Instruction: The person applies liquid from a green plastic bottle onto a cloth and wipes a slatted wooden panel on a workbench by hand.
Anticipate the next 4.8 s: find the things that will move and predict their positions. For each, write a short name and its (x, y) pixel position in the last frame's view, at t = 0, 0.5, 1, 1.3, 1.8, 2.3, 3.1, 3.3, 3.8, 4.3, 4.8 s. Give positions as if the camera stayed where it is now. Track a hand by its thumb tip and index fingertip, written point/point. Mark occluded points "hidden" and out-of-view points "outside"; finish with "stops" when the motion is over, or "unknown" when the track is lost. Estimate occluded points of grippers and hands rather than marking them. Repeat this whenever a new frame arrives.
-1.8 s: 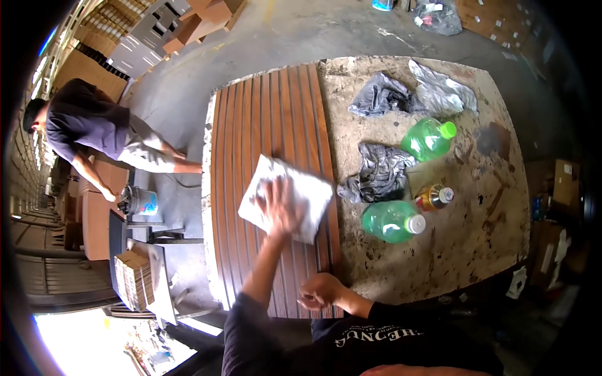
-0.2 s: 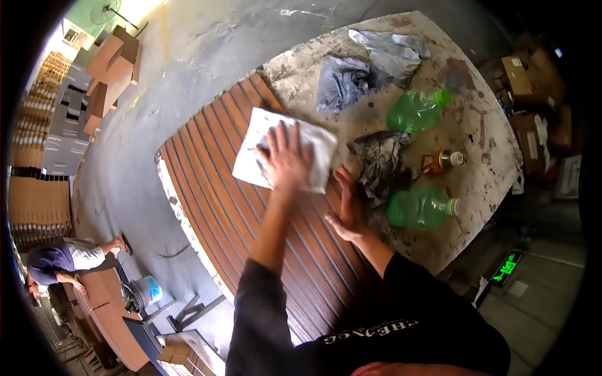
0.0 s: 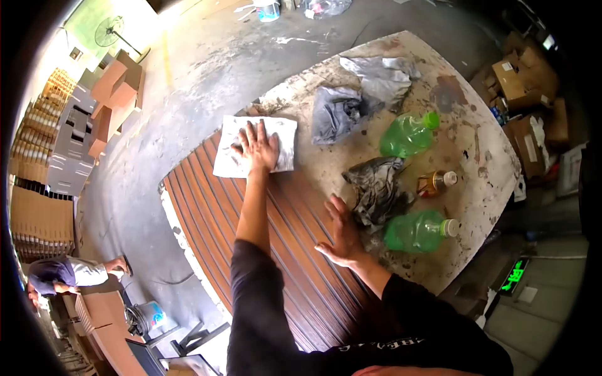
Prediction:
white folded cloth: (256, 147) (255, 132) (295, 252) (305, 339) (223, 191) (249, 236) (225, 230) (280, 300) (226, 219) (219, 233) (285, 344)
left hand: (281, 139)/(265, 124) (278, 123)/(262, 109) (315, 255)/(302, 234) (327, 336)/(310, 320) (238, 180)/(218, 165) (264, 238)/(249, 217) (244, 219)/(219, 206) (298, 294)/(270, 279) (241, 207)/(216, 192) (225, 227)/(209, 210) (303, 338)/(281, 321)
right hand: (318, 243)/(331, 202) (317, 248)/(328, 206) (325, 229)/(335, 193) (307, 189)/(325, 164) (312, 198)/(327, 171) (310, 188)/(326, 161) unknown

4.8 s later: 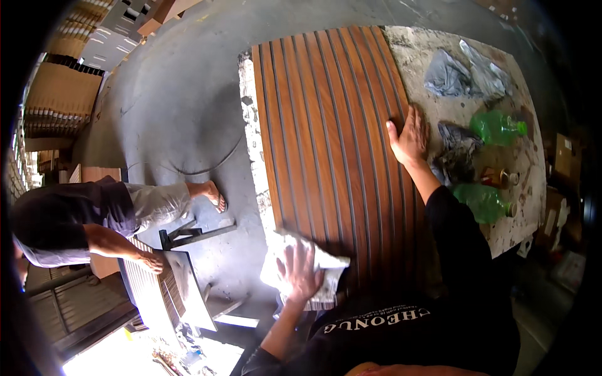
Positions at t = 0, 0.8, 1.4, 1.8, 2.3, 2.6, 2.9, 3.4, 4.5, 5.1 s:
white folded cloth: (303, 269) (273, 62) (306, 270) (309, 275) (301, 271) (296, 268) (313, 279) (282, 284) (345, 298) (326, 237)
slatted wooden panel: (337, 150) (337, 150) (337, 150) (337, 150) (337, 150) (337, 150) (337, 150) (331, 173) (315, 170) (316, 165)
left hand: (323, 267)/(310, 242) (283, 54)/(273, 41) (323, 265)/(310, 245) (327, 271)/(312, 254) (315, 265)/(298, 251) (310, 264)/(289, 247) (327, 270)/(304, 260) (290, 279)/(274, 268) (359, 294)/(350, 285) (314, 259)/(304, 228)
right hand: (393, 122)/(417, 107) (395, 131)/(418, 112) (397, 178)/(412, 156) (409, 227)/(424, 207) (406, 243)/(421, 221) (416, 264)/(429, 242) (420, 266)/(430, 239) (393, 297)/(396, 274) (433, 237)/(434, 230) (460, 203)/(483, 178)

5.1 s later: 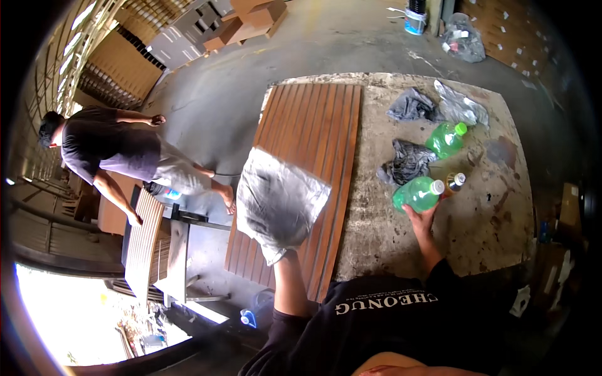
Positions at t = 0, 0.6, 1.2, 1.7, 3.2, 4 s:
white folded cloth: (279, 202) (317, 189) (316, 183) (298, 188) (326, 135) (320, 108)
green plastic bottle with white cap: (418, 195) (357, 211) (360, 192) (392, 149) (395, 140) (395, 140)
left hand: (264, 210)/(268, 196) (324, 192)/(306, 179) (328, 188)/(309, 179) (280, 184)/(286, 173) (334, 134)/(331, 115) (333, 106)/(328, 92)
right hand: (406, 206)/(434, 187) (351, 223)/(348, 188) (349, 202)/(347, 174) (383, 156)/(405, 131) (294, 234)/(301, 233) (296, 236)/(301, 232)

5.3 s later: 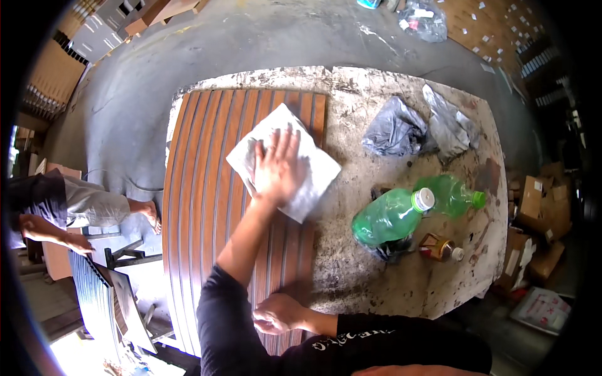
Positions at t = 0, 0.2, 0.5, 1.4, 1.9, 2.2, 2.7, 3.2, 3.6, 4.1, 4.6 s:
white folded cloth: (283, 163) (244, 113) (246, 174) (271, 153) (230, 151) (225, 122) (226, 112) (217, 334) (212, 324) (197, 230) (204, 195)
left hand: (300, 154)/(291, 125) (259, 108)/(245, 89) (255, 168)/(246, 139) (284, 146)/(278, 120) (235, 144)/(230, 120) (235, 117)/(230, 99) (232, 108)/(228, 92) (226, 332)/(208, 318) (223, 318)/(199, 302) (211, 221)/(193, 201) (220, 179)/(194, 164)
right hand: (258, 323)/(263, 319) (259, 327)/(263, 321) (254, 323)/(266, 321) (259, 320)/(267, 317) (253, 325)/(263, 322) (257, 322)/(263, 318) (255, 322)/(263, 320) (252, 313)/(264, 311) (262, 278)/(278, 277) stops

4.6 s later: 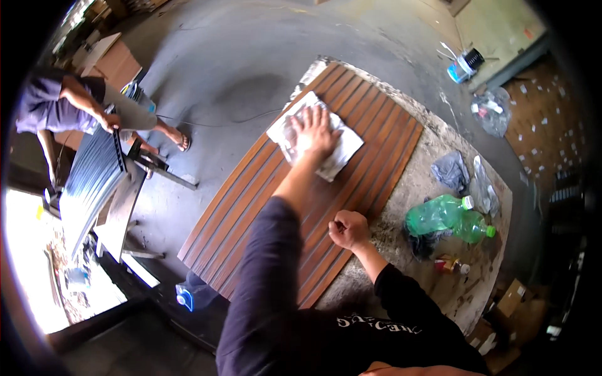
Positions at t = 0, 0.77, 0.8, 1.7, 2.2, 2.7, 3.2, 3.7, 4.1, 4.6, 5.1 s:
white folded cloth: (315, 136) (306, 275) (306, 280) (212, 263) (299, 274) (281, 290) (319, 238) (319, 236) (335, 202) (244, 266) (320, 231)
green plastic bottle with white cap: (435, 215) (435, 215) (435, 215) (435, 215) (435, 215) (435, 215) (435, 215) (435, 215) (435, 215) (439, 211) (377, 264)
left hand: (338, 133)/(323, 111) (308, 269)/(296, 247) (316, 275)/(304, 252) (218, 255)/(203, 240) (314, 277)/(316, 257) (292, 294)/(300, 275) (329, 244)/(336, 224) (326, 241)/(333, 223) (348, 211)/(354, 195) (222, 265)/(237, 249) (326, 231)/(322, 213)
right hand: (331, 222)/(340, 227) (337, 215)/(347, 217) (337, 214)/(346, 217) (333, 208)/(343, 211) (329, 214)/(336, 215) (368, 212)/(380, 194) (372, 216)/(383, 198) (369, 217)/(381, 199) (372, 217)/(383, 201) (428, 212)/(458, 203) (371, 275)/(380, 234)

